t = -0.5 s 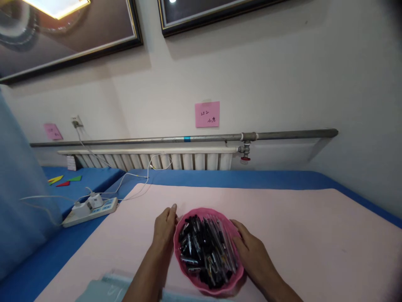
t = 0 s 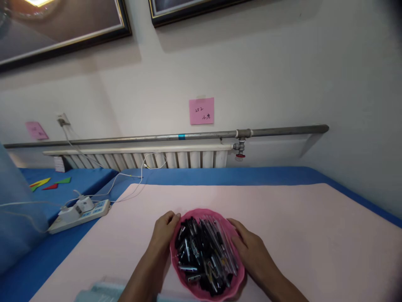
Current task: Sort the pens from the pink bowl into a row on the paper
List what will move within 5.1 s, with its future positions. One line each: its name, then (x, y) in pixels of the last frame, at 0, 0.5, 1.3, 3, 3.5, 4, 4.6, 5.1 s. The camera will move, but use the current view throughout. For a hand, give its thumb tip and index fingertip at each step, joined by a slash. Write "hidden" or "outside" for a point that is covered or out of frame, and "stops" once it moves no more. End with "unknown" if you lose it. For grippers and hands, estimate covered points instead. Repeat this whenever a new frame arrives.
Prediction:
pink bowl of pen parts: (207, 254) (210, 266) (203, 267) (203, 267) (203, 267) (203, 267) (203, 267) (218, 264)
right hand: (232, 230)/(222, 220) (233, 238)/(228, 239) (226, 238)/(221, 239) unknown

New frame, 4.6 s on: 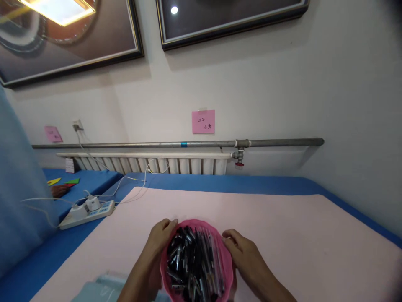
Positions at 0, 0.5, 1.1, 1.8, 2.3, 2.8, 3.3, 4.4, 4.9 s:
pink bowl of pen parts: (197, 263) (212, 265) (205, 264) stops
clear pen barrel: hidden hidden hidden hidden hidden (218, 248) (219, 249) (207, 244) (207, 244)
left hand: (175, 218)/(173, 231) (185, 224)/(185, 234) (181, 223)/(182, 231) (182, 222)/(184, 230) (179, 223)/(181, 230) (187, 225)/(190, 229) (204, 243)/(204, 248) (182, 214)/(177, 215) (183, 214)/(178, 214)
right hand: (224, 235)/(222, 241) (235, 234)/(228, 239) (231, 236)/(225, 241) (227, 247)/(226, 257) (228, 255)/(226, 262) (226, 257)/(224, 265) (225, 259)/(221, 265) (218, 257)/(215, 264) (218, 256)/(215, 265)

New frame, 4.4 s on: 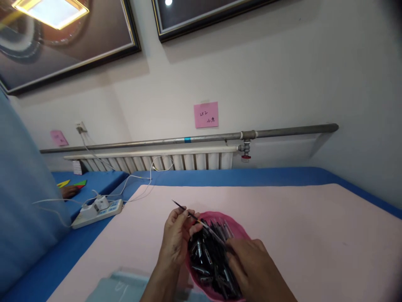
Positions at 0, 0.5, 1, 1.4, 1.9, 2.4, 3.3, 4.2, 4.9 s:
clear pen barrel: (219, 238) (219, 238) (226, 240) (233, 241) (235, 240) (219, 240) (223, 241) (227, 247) (248, 233)
thin black ink refill: (186, 211) (187, 210) (191, 212) (223, 219) (225, 217) hidden hidden hidden hidden
black rubber pen grip: hidden hidden hidden hidden hidden (200, 218) (207, 222) (216, 232) (246, 210)
left hand: (191, 209)/(186, 210) (192, 209)/(187, 210) (196, 211)/(192, 213) (206, 223)/(210, 227) (213, 244)/(213, 243) (200, 214)/(194, 216) (210, 219)/(207, 218) (222, 231)/(218, 236) (192, 224)/(193, 225)

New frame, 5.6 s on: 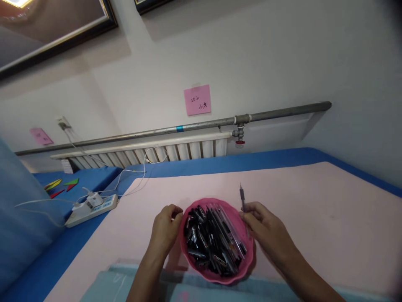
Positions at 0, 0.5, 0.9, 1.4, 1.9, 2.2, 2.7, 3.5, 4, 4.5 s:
clear pen barrel: (245, 214) (244, 215) (243, 214) (244, 214) (236, 218) (219, 231) (220, 232) stops
black rubber pen grip: (242, 194) (241, 195) (240, 195) (240, 196) (229, 200) (210, 218) stops
left hand: (181, 213)/(185, 213) (184, 217)/(189, 216) (210, 236)/(215, 234) (213, 241)/(216, 238) (209, 221)/(210, 223) (202, 207)/(202, 210) (202, 206)/(202, 209) (206, 208)/(208, 214) (204, 206)/(204, 215) (204, 206)/(205, 215)
right hand: (242, 210)/(240, 212) (240, 212)/(239, 215) (241, 212)/(240, 215) (242, 213)/(241, 215) (234, 222)/(229, 220) (219, 243)/(213, 243) (220, 242)/(214, 243) (217, 240)/(216, 244) (217, 240)/(212, 244) (217, 239)/(213, 242)

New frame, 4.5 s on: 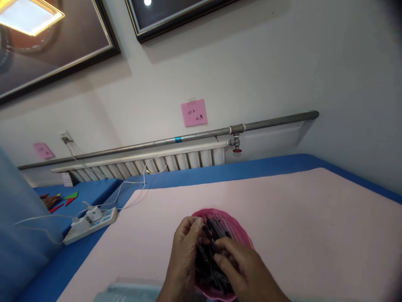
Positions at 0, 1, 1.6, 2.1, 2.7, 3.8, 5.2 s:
clear pen barrel: (217, 247) (216, 248) (216, 247) (215, 248) (220, 247) (171, 215) (174, 218)
black rubber pen grip: (208, 233) (208, 235) (209, 234) (207, 234) (211, 228) (161, 208) (165, 208)
silver pen tip cone: (202, 221) hidden (203, 224) (201, 219) (206, 219) (156, 204) (161, 203)
left hand: (202, 218)/(204, 227) (205, 219)/(205, 227) (206, 219)/(210, 222) (205, 220)/(208, 228) (213, 228)/(213, 236) (169, 212)/(170, 207) (173, 214)/(175, 210)
right hand: (217, 253)/(213, 255) (217, 255)/(213, 259) (218, 253)/(214, 260) (216, 255)/(215, 263) (217, 250)/(217, 258) (239, 236)/(229, 235) (235, 247)/(223, 239)

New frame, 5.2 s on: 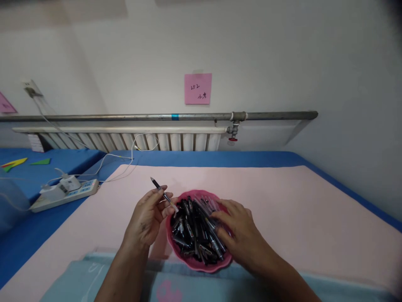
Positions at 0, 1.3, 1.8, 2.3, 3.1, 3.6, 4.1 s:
clear pen barrel: (165, 195) (175, 194) (179, 195) (181, 197) (183, 198) (182, 200) (195, 200)
black rubber pen grip: (156, 184) (164, 185) (167, 186) (168, 188) (171, 188) (171, 187) (183, 185)
silver pen tip cone: (151, 179) (158, 180) (162, 181) (162, 183) (165, 183) (165, 182) (177, 178)
black and clear pen cap: hidden (194, 205) (198, 208) (199, 209) (201, 213) (198, 211) hidden
left hand: (164, 191)/(166, 187) (180, 194)/(176, 188) (187, 193)/(181, 191) (187, 195)/(182, 193) (189, 195)/(185, 194) (191, 196)/(185, 196) (192, 200)/(193, 198)
right hand: (221, 225)/(210, 218) (198, 211)/(194, 213) (200, 213)/(196, 212) (202, 211)/(197, 205) (198, 217)/(199, 222) (201, 217)/(200, 226) (208, 214)/(208, 222)

